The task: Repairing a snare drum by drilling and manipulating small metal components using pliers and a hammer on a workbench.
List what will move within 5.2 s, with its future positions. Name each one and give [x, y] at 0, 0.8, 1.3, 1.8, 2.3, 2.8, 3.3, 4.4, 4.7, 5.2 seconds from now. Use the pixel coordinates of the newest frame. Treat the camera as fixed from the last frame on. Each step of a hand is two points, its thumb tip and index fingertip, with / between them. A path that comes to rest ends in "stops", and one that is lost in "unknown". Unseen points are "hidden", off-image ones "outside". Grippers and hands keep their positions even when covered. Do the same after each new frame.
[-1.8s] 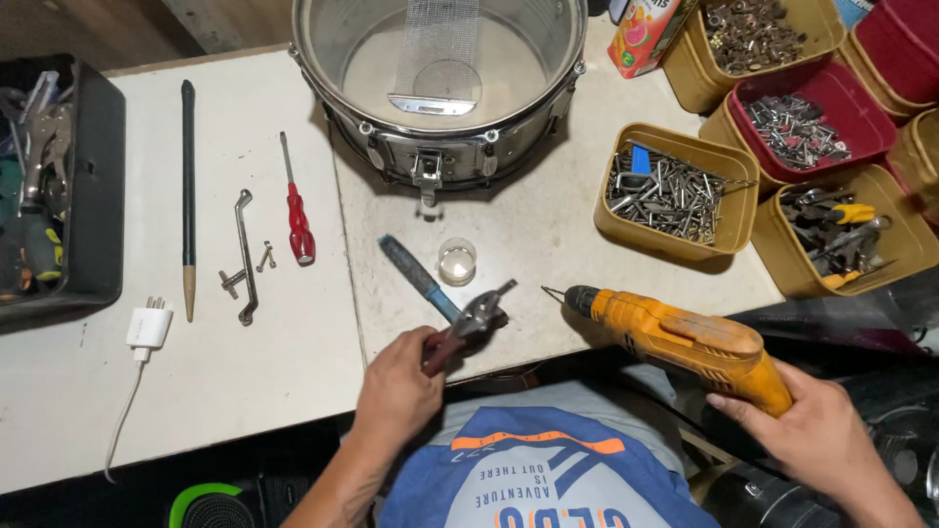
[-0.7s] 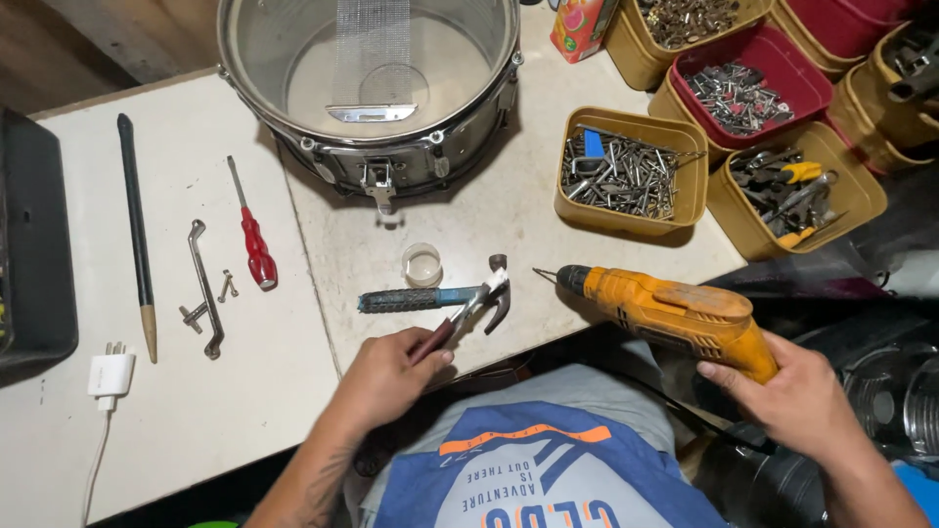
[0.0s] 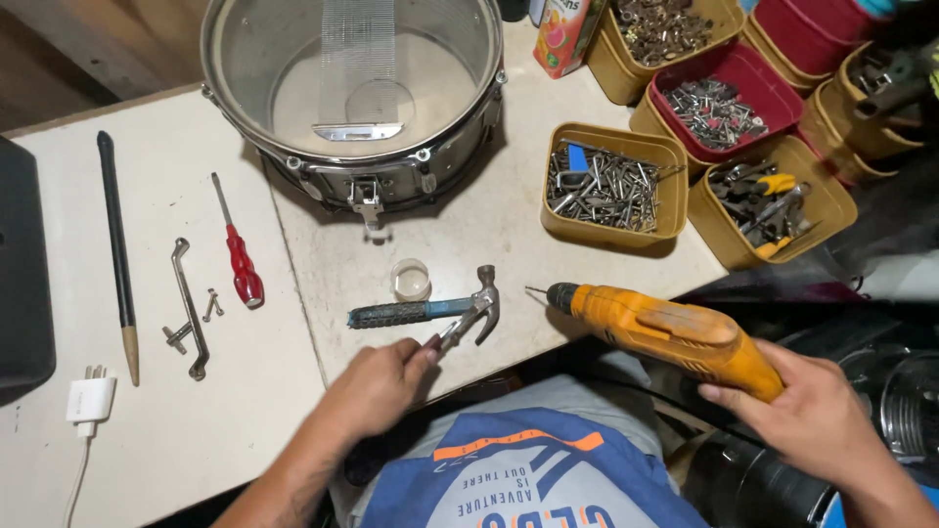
orange electric drill: [665, 331] [635, 305] [635, 298] [620, 274] [594, 270] [580, 269] [579, 267] [562, 268] stops
right hand: [709, 392]/[719, 351] [683, 357]/[683, 320] [685, 344]/[695, 318] [668, 310]/[677, 285] [642, 313]/[649, 266] [634, 308]/[642, 265] [635, 304]/[633, 257] [621, 305]/[636, 265] [621, 303]/[638, 262] [614, 299]/[634, 266]

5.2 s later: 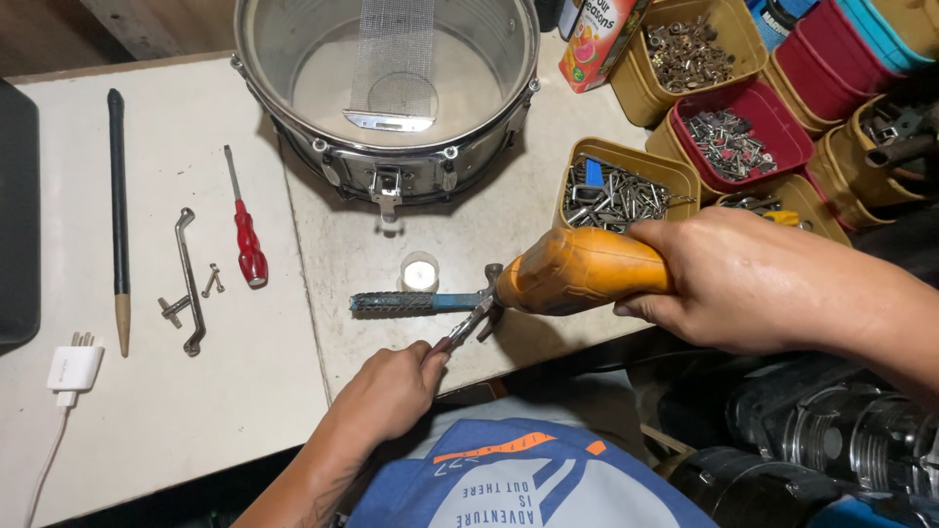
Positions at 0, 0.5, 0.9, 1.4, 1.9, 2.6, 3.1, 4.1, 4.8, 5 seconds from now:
orange electric drill: [581, 271] [579, 271] [579, 270] [577, 269] [571, 263] [575, 263] [642, 288] [654, 322] stops
locking pliers with dark red handles: [461, 330] [460, 330] [459, 329] [458, 328] [458, 328] [457, 328] [458, 321] [448, 324] [434, 324] [372, 291]
small flat metal piece: hidden hidden hidden hidden hidden hidden [486, 285] [480, 283] [477, 286] [417, 258]
left hand: [442, 357]/[427, 370] [441, 356]/[427, 370] [441, 355]/[427, 370] [441, 354]/[427, 371] [441, 354]/[427, 369] [441, 353]/[425, 371] [437, 352]/[423, 373] [440, 364]/[415, 350] [426, 364]/[409, 349] [346, 335]/[329, 328]
right hand: [634, 309]/[655, 278] [634, 308]/[654, 277] [636, 308]/[647, 275] [635, 305]/[650, 277] [625, 301]/[629, 267] [631, 300]/[634, 268] [688, 342]/[684, 300] [692, 380]/[693, 330] [695, 387]/[695, 331] [697, 388]/[698, 331]

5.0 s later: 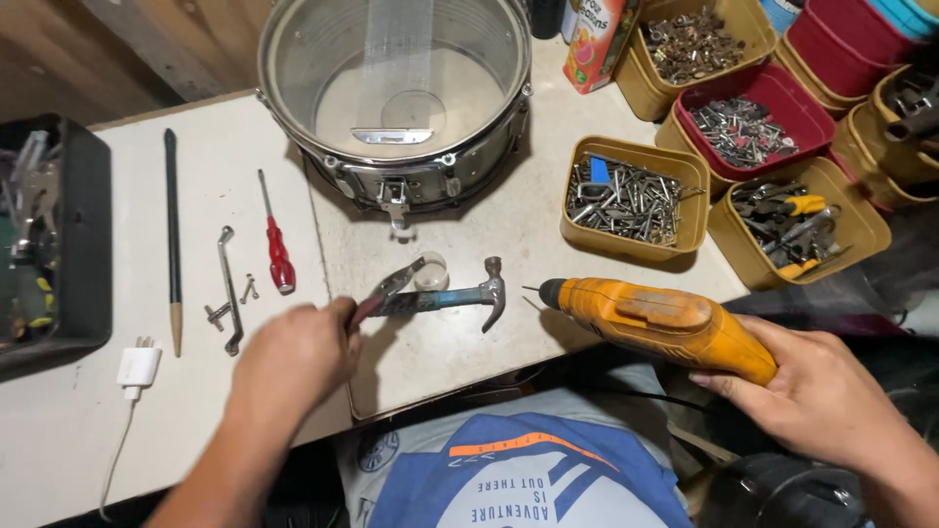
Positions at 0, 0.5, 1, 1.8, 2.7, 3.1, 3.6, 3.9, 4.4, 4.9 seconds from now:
locking pliers with dark red handles: [381, 295] [409, 272] [405, 265] [404, 327] [431, 316] [446, 338] [492, 331] [465, 319] [460, 319] [454, 329]
claw hammer with blue handle: [436, 299] [436, 299] [436, 299] [436, 299] [453, 309] [454, 342] [499, 346] stops
small flat metal piece: [423, 263] [430, 272] [438, 280] [450, 291] [481, 272] [485, 300] [525, 287] [503, 291] [500, 299] [498, 309]
left hand: [358, 335]/[344, 329] [366, 287]/[379, 277] [379, 278]/[363, 284] [394, 359]/[396, 343] [416, 351]/[415, 322] [423, 378]/[428, 357] [485, 370]/[486, 356] [454, 339]/[450, 342] [440, 334]/[438, 343] [439, 343]/[436, 347]
right hand: [703, 382]/[705, 324] [713, 394]/[710, 333] [722, 395]/[721, 338] [704, 382]/[697, 328] [708, 398]/[708, 341] [708, 391]/[709, 338] [713, 394]/[721, 332] [717, 393]/[728, 335] [707, 395]/[714, 329] [701, 395]/[704, 332]

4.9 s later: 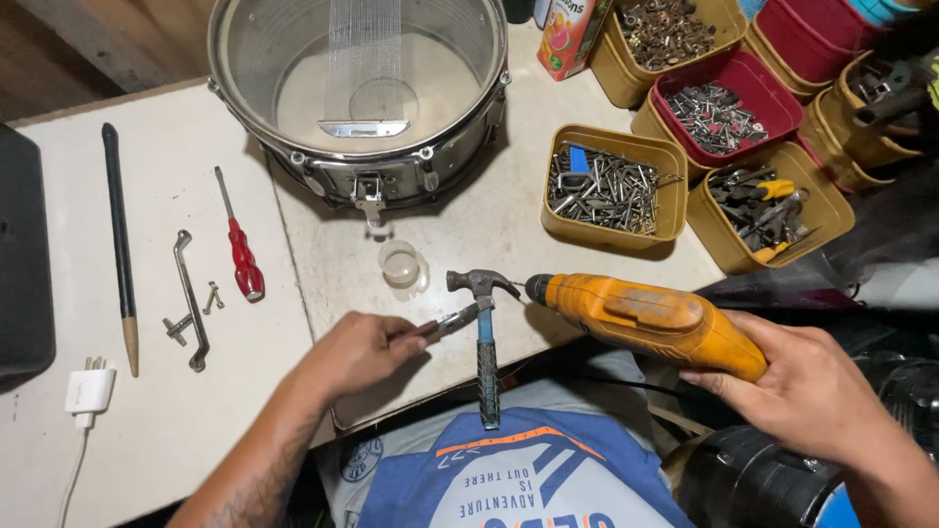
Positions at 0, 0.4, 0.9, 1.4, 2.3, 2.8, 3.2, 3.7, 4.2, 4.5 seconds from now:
orange electric drill: [647, 317] [636, 324] [624, 311] [619, 310] [623, 312] [622, 314] [597, 285] [576, 281] [578, 297] [576, 302]
locking pliers with dark red handles: [439, 327] [437, 312] stops
left hand: [423, 343]/[420, 346] [423, 322]/[399, 334] [425, 315]/[389, 325] [426, 314]/[384, 331] [426, 315]/[384, 332] [427, 316]/[387, 326] [426, 317]/[389, 329] [425, 315]/[386, 330] [424, 320]/[397, 326] [424, 320]/[395, 327]
right hand: [690, 381]/[690, 318] [680, 385]/[684, 323] [671, 368]/[670, 316] [674, 360]/[667, 299] [673, 367]/[665, 305] [671, 367]/[662, 307] [641, 333]/[647, 281] [622, 324]/[639, 282] [649, 333]/[651, 295] [645, 339]/[648, 296]

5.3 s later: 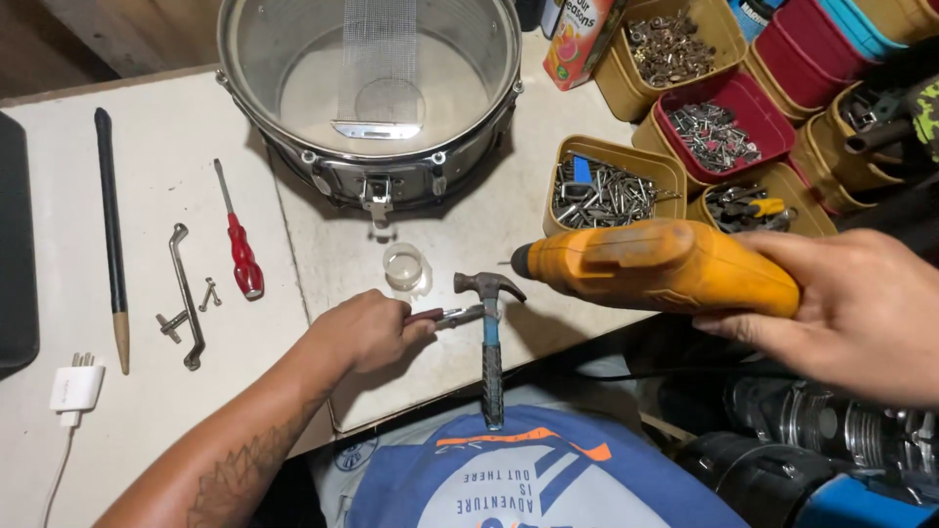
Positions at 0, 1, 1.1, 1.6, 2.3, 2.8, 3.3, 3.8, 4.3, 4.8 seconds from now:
orange electric drill: [656, 267] [659, 316] [658, 315] [657, 330] [663, 328] [650, 329] [647, 331] [648, 323] [646, 326] [635, 348]
locking pliers with dark red handles: [445, 317] [412, 329] [387, 307] [410, 245] hidden hidden hidden [350, 261] [462, 337] [471, 344]
small flat metal piece: [489, 308] [444, 292] [427, 277] hidden hidden hidden hidden [391, 234] [482, 303] [493, 313]
left hand: [435, 325]/[393, 338] [400, 357]/[381, 354] [371, 333]/[344, 335] [373, 249]/[366, 251] [373, 252]/[368, 246] [355, 244]/[347, 242] [391, 242]/[367, 228] [352, 275]/[321, 301] [457, 360]/[448, 387] [471, 365]/[449, 396]
right hand: [716, 328]/[712, 256] [703, 380]/[706, 327] [702, 379]/[707, 326] [708, 399]/[707, 341] [716, 391]/[709, 334] [699, 391]/[699, 332] [692, 395]/[692, 336] [686, 389]/[694, 332] [692, 390]/[694, 331] [677, 410]/[683, 346]

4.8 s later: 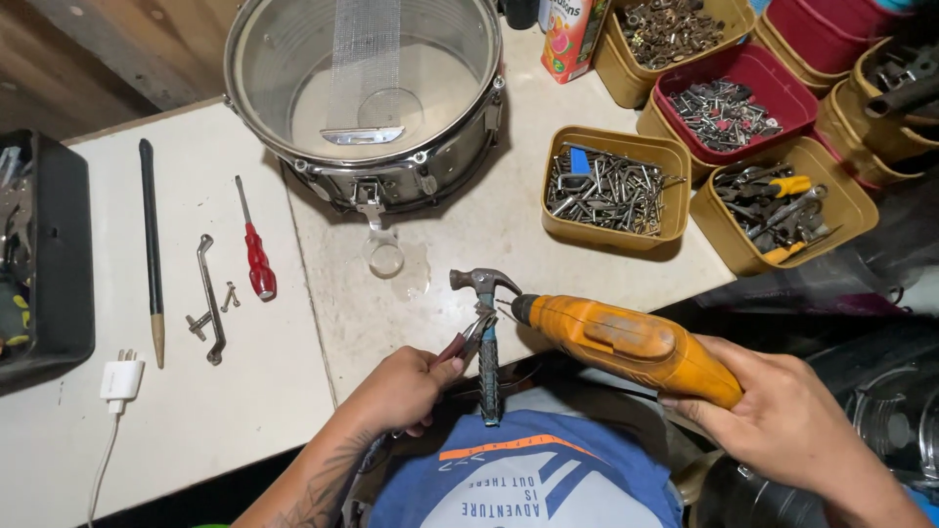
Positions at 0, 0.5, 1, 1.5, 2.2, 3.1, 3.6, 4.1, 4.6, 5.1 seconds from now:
orange electric drill: [628, 343] [631, 347] [637, 338] [653, 330] [707, 341] stops
locking pliers with dark red handles: [462, 342] [458, 346] [462, 319] [460, 330] [473, 334] [439, 276] [445, 262] [445, 263] [424, 315] [438, 306]
small flat metal piece: [486, 311] [483, 317] [486, 290] [486, 283] stops
left hand: [461, 362]/[440, 393] [454, 362]/[427, 392] [457, 332]/[440, 367] [458, 327]/[453, 362] [461, 331]/[465, 366] [393, 296]/[393, 297] [418, 271]/[415, 250] [418, 270]/[418, 244] [373, 353]/[371, 368] [399, 339]/[383, 351]
right hand: [672, 408]/[679, 340] [675, 414]/[681, 345] [688, 403]/[689, 336] [692, 392]/[699, 340] [745, 381]/[716, 375] [740, 380]/[715, 376] stops

